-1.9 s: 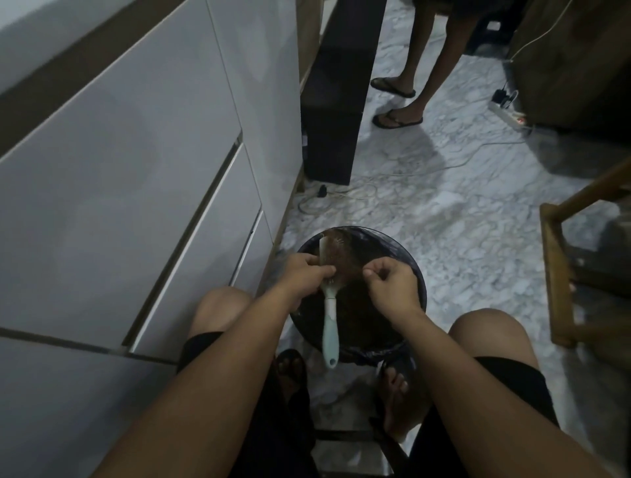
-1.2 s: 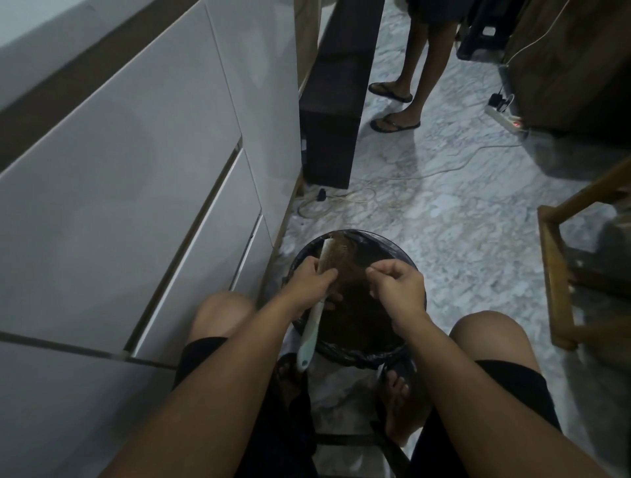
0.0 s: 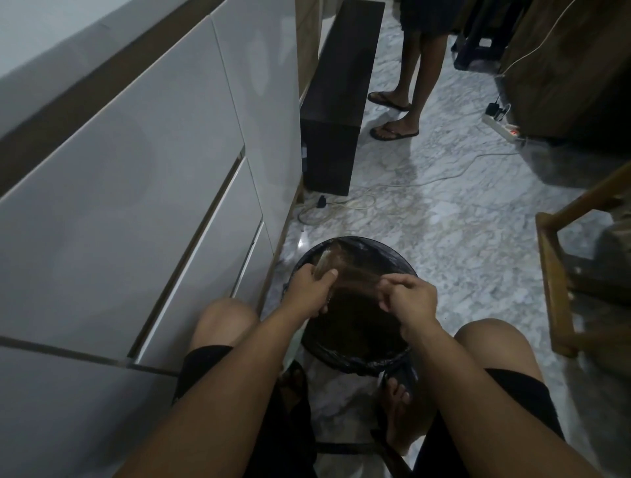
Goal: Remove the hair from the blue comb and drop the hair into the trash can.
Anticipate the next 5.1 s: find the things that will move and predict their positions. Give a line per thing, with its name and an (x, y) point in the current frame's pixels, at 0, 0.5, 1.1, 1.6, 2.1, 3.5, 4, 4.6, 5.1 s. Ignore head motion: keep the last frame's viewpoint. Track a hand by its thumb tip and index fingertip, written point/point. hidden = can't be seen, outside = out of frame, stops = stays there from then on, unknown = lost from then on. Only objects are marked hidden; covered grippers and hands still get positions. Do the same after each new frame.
light blue comb: (309, 304) (323, 308) (318, 310) (315, 306) (323, 309) (316, 308) (309, 299) (310, 297) (320, 295)
clump of brown hair: (352, 273) (357, 278) (350, 271) (346, 269) (344, 272) (343, 265) (348, 279) (352, 274) (348, 258)
left hand: (335, 269)/(329, 276) (350, 286)/(346, 291) (334, 282)/(337, 285) (333, 271)/(331, 275) (333, 273)/(335, 280) (347, 262)/(342, 281) (314, 253)/(313, 267) (321, 252)/(320, 259) (342, 262)/(335, 268)
right hand: (383, 285)/(379, 280) (370, 275)/(368, 268) (373, 286)/(368, 265) (375, 285)/(375, 283) (353, 296)/(352, 295) (356, 300)/(350, 292) (395, 298)/(388, 304) (400, 290)/(393, 285) (350, 303)/(347, 276)

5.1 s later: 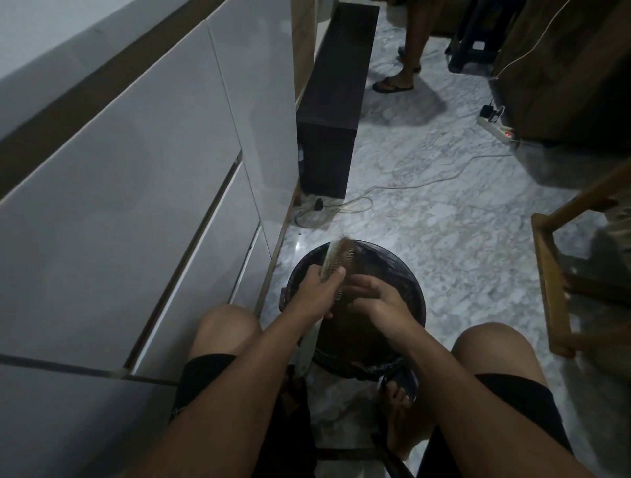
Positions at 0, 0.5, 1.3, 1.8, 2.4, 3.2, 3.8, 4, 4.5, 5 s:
light blue comb: (319, 301) (309, 302) (335, 293) (325, 292) (334, 293) (335, 296) (338, 299) (340, 300) (317, 292) (327, 286)
clump of brown hair: (347, 262) (338, 268) (352, 253) (369, 262) (371, 262) (389, 259) (381, 254) (370, 263) (395, 255) (387, 269)
left hand: (341, 266)/(334, 273) (318, 255)/(315, 267) (344, 265)/(350, 274) (328, 261)/(336, 270) (341, 269)/(343, 271) (348, 276)/(351, 282) (346, 300)/(358, 283) (349, 296)/(361, 286) (324, 262)/(325, 268) (338, 265)/(342, 261)
right hand: (350, 308)/(346, 281) (362, 287)/(358, 300) (356, 260)/(360, 259) (401, 256)/(395, 255) (380, 262)/(378, 256) (393, 251)/(391, 247) (380, 257)/(379, 254) (368, 272)/(361, 261) (409, 264)/(400, 255) (398, 272)/(400, 271)

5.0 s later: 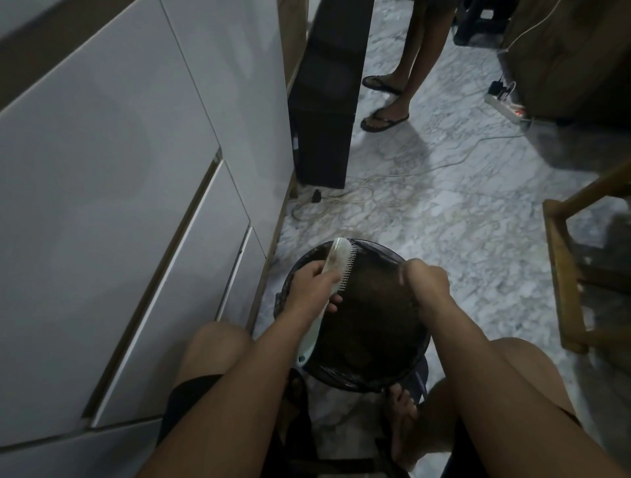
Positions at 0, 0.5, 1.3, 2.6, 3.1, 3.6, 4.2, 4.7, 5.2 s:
light blue comb: (323, 298) (334, 292) (327, 271) (340, 282) (335, 280) (339, 276) (345, 278) (341, 273) (345, 277)
left hand: (335, 274)/(340, 269) (348, 275)/(349, 263) (337, 262)/(336, 255) (350, 278)/(351, 272) (342, 275)/(342, 270) (344, 283)/(348, 270) (348, 285)/(359, 269) (343, 279)/(349, 265) (351, 281)/(357, 269)
right hand: (403, 282)/(405, 281) (380, 290)/(386, 242) (372, 257)/(365, 263) (370, 248)/(369, 244) (399, 240)/(397, 243) (377, 245)/(375, 248) (403, 235)/(399, 237) (397, 236)/(395, 237) (361, 259)/(357, 257)

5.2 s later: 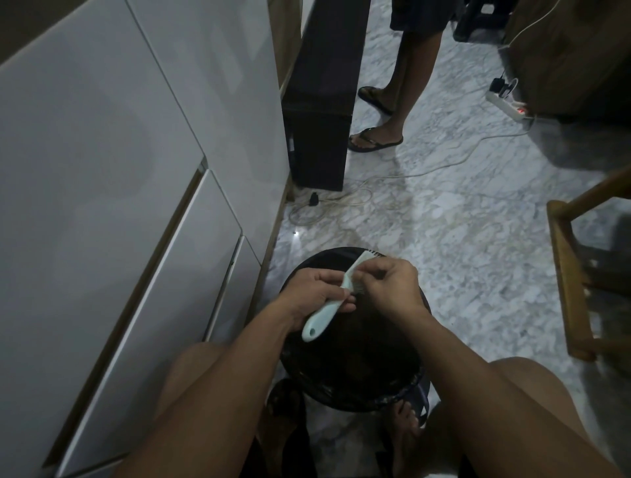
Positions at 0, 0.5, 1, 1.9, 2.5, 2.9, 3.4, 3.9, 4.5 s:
light blue comb: (341, 293) (339, 288) (339, 289) (340, 286) (318, 272) (312, 270) (310, 274) (317, 276) (332, 281)
left hand: (348, 298)/(354, 284) (342, 291)/(341, 276) (343, 288)/(348, 270) (343, 288)/(346, 270) (321, 270)/(315, 252) (315, 267)/(308, 251) (312, 271)/(308, 254) (318, 274)/(316, 257) (332, 281)/(338, 262)
right hand: (359, 273)/(354, 271) (360, 272)/(358, 270) (362, 269)/(358, 265) (360, 276)/(377, 253) (407, 267)/(399, 262) (392, 248)/(387, 247) (372, 255)/(367, 250) (373, 263)/(376, 267) (365, 265)/(373, 246)

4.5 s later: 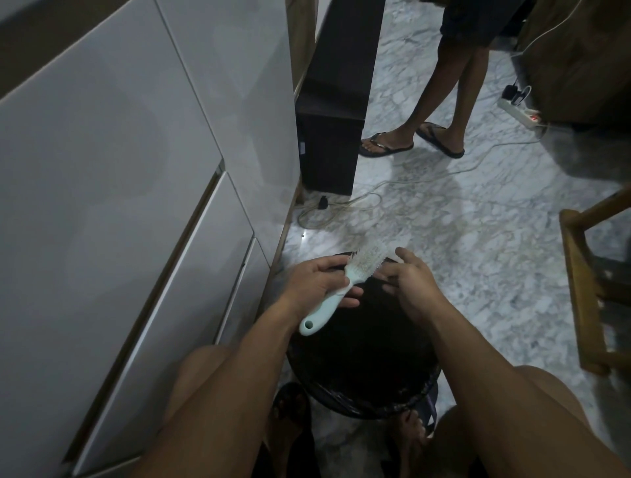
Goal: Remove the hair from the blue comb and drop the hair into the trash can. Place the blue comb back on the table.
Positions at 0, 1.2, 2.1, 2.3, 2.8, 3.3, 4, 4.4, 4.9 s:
light blue comb: (345, 286) (340, 285) (345, 299) (346, 301) (338, 298) (329, 307) (323, 212) (280, 25) hidden
left hand: (346, 285)/(351, 266) (344, 287)/(340, 269) (351, 309)/(357, 288) (346, 311)/(356, 291) (342, 308)/(343, 290) (330, 316)/(331, 298) (329, 214)/(316, 205) outside unknown
right hand: (378, 270)/(386, 251) (357, 277)/(360, 256) (370, 266)/(376, 262) (387, 264)/(386, 269) (385, 268)/(385, 267) (393, 278)/(385, 278) (353, 260)/(344, 235) (348, 83)/(318, 33) unknown

